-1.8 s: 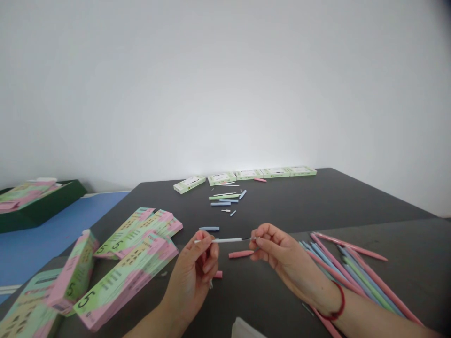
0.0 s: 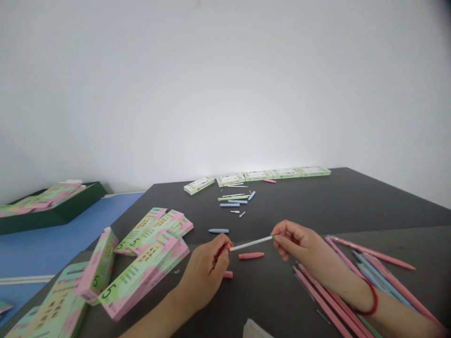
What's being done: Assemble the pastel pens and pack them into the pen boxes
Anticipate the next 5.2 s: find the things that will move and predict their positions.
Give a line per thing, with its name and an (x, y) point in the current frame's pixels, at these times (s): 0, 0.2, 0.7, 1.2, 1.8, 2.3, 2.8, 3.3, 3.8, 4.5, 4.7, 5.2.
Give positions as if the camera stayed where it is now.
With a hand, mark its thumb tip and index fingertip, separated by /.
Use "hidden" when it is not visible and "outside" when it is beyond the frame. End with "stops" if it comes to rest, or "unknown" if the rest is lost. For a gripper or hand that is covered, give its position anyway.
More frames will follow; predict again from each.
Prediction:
white pen refill: (252, 243) (252, 241) (250, 259) (254, 271) (243, 255) (244, 253) (247, 256) (247, 256) (246, 253) stops
pink pen tip section: (251, 255) (251, 255) (251, 255) (251, 255) (251, 255) (250, 259) (247, 247) (234, 219) (234, 219) (234, 219) (234, 219) (234, 212)
left hand: (229, 249)/(232, 259) (229, 251)/(232, 260) (244, 266)/(242, 275) (247, 274)/(250, 279) (238, 258)/(233, 272) (238, 257)/(236, 270) (239, 259)/(236, 273) (240, 259)/(236, 273) (239, 257)/(236, 272) stops
right hand: (274, 236)/(274, 242) (274, 236)/(276, 241) (260, 254)/(266, 266) (271, 269)/(277, 283) (261, 247)/(256, 242) (261, 256)/(259, 257) (262, 250)/(260, 254) (263, 245)/(267, 251) (264, 241)/(268, 247) (255, 252)/(254, 248) (265, 230)/(256, 231) (237, 213)/(238, 213)

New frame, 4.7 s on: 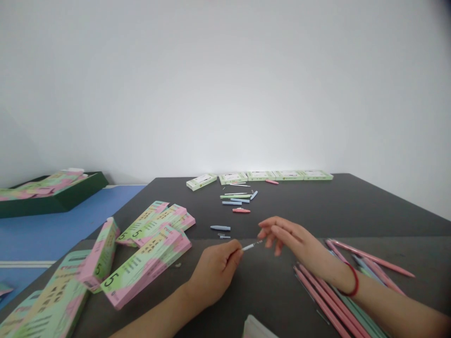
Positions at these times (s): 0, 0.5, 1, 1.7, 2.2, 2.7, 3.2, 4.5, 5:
white pen refill: (247, 248) (247, 248) (254, 258) hidden hidden hidden hidden hidden hidden
pink pen tip section: (241, 210) (238, 210) (296, 257) (276, 289) (280, 292) (278, 291) (280, 295) (282, 307) (310, 274)
long pink pen barrel: hidden hidden hidden (226, 271) (227, 273) (227, 273) (228, 273) (225, 271) (289, 232)
left hand: (241, 252)/(239, 266) (241, 252)/(239, 266) (247, 261)/(243, 272) (260, 296)/(259, 291) (260, 295)/(256, 295) (258, 292)/(254, 294) (259, 296)/(265, 276) (265, 313)/(271, 281) (229, 240)/(228, 244)
right hand: (269, 229)/(259, 229) (239, 211)/(240, 211) (293, 255)/(290, 261) (273, 288)/(273, 299) (277, 299)/(278, 295) (279, 292)/(287, 306) (279, 295)/(284, 307) (279, 293)/(285, 331) (295, 245)/(285, 250)

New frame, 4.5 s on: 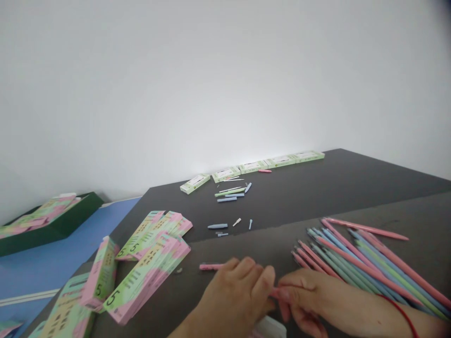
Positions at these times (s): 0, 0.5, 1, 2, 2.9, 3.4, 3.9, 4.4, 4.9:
pink pen tip section: (280, 294) (304, 257) (285, 285) (282, 300) hidden hidden hidden (317, 312) outside
long pink pen barrel: (223, 269) (281, 219) (258, 245) (245, 261) (272, 262) (275, 258) (279, 255) (283, 251) (282, 275)
short pink pen tube: hidden (231, 237) (229, 214) stops
blue pen tip section: (218, 226) (224, 224) (237, 205) stops
left hand: (267, 302)/(269, 271) (227, 238)/(226, 242) (242, 215)/(266, 232) (233, 228)/(232, 260) (197, 191)/(207, 198) unknown
right hand: (276, 282)/(286, 316) (287, 232)/(279, 238) (277, 282)/(277, 288) outside/(310, 328) (284, 293)/(278, 312) unknown

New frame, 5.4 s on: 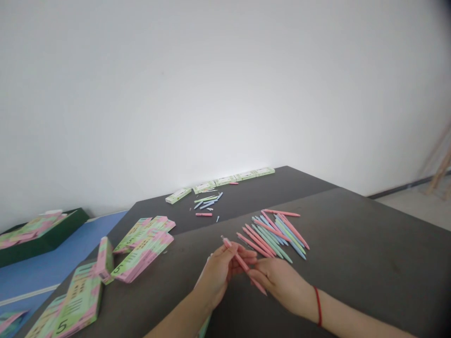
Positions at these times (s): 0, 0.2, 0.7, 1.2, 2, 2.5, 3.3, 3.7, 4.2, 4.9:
pink pen tip section: (259, 286) (250, 275) (248, 276) (236, 286) hidden hidden hidden hidden hidden hidden
long pink pen barrel: (238, 257) (230, 253) (230, 254) hidden hidden hidden hidden hidden hidden hidden
bunch of pink pens: (256, 242) (256, 242) (248, 237) (230, 247) (228, 260) (235, 256) (248, 241) (252, 232) (238, 219) (244, 222)
green and pink pen box: (204, 327) (204, 327) (204, 327) (204, 327) (204, 327) (204, 327) (204, 327) (217, 275) (216, 254) (209, 285)
left hand: (237, 242)/(242, 249) (229, 239)/(233, 245) (228, 240)/(231, 245) (233, 235)/(234, 240) (232, 238)/(230, 237) (240, 236)/(240, 231) (227, 257)/(219, 252) (218, 282)/(216, 250) (234, 250)/(218, 232) (226, 249)/(232, 233)
right hand: (252, 268)/(257, 282) (261, 250)/(263, 247) (260, 241)/(258, 241) (247, 257)/(236, 239) (263, 225)/(259, 228) (234, 245)/(228, 252) (241, 238)/(241, 238) (244, 225)/(243, 221) (231, 231)/(224, 215) (237, 229)/(234, 227)

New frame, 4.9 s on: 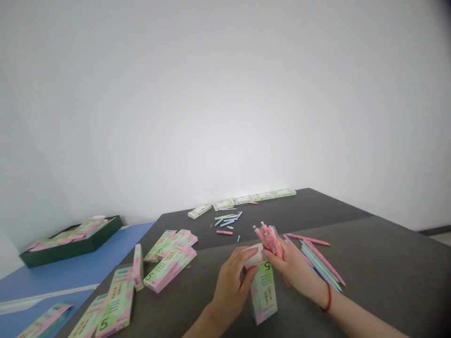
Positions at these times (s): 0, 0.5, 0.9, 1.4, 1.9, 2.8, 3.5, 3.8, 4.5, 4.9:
bunch of pink pens: (272, 242) (256, 229) (264, 224) (260, 223) (263, 222) (259, 231) (263, 237) (259, 243) (264, 248) (265, 255)
green and pink pen box: (261, 286) (261, 290) (252, 298) (254, 286) (255, 280) (251, 281) (250, 279) (253, 280) stops
left hand: (254, 269)/(260, 253) (261, 267)/(263, 247) (254, 253)/(250, 255) (253, 252)/(259, 240) (254, 253)/(259, 237) (255, 252)/(258, 235) (255, 252)/(260, 236) (254, 253)/(257, 237) (256, 255)/(257, 237) (256, 256)/(257, 238)
right hand: (265, 249)/(261, 247) (244, 229)/(243, 230) (254, 218)/(253, 217) (249, 214)/(248, 212) (254, 216)/(253, 211) (248, 225)/(248, 214) (253, 227)/(249, 219) (253, 222)/(248, 218) (262, 237)/(261, 242) (266, 245)/(266, 252)

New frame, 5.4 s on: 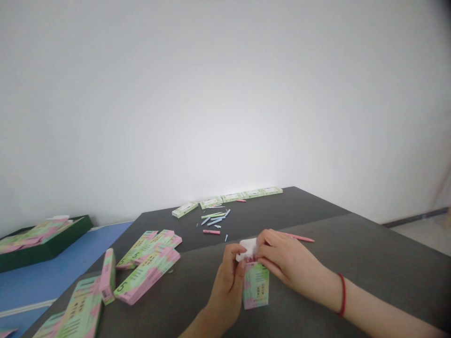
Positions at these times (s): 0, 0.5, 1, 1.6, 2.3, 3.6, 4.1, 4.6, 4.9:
left hand: (242, 261)/(247, 255) (243, 268)/(247, 261) (240, 268)/(248, 261) (240, 260)/(244, 264) (248, 258)/(254, 268) (247, 258)/(253, 262) (243, 245)/(243, 252) (242, 250)/(247, 252) (244, 258)/(253, 257)
right hand: (259, 258)/(261, 264) (267, 258)/(261, 239) (254, 272)/(253, 265) (257, 279)/(258, 271) (258, 273)/(257, 272) (264, 271)/(258, 270) (265, 272)/(256, 258) (265, 271)/(256, 256) (264, 268)/(256, 261)

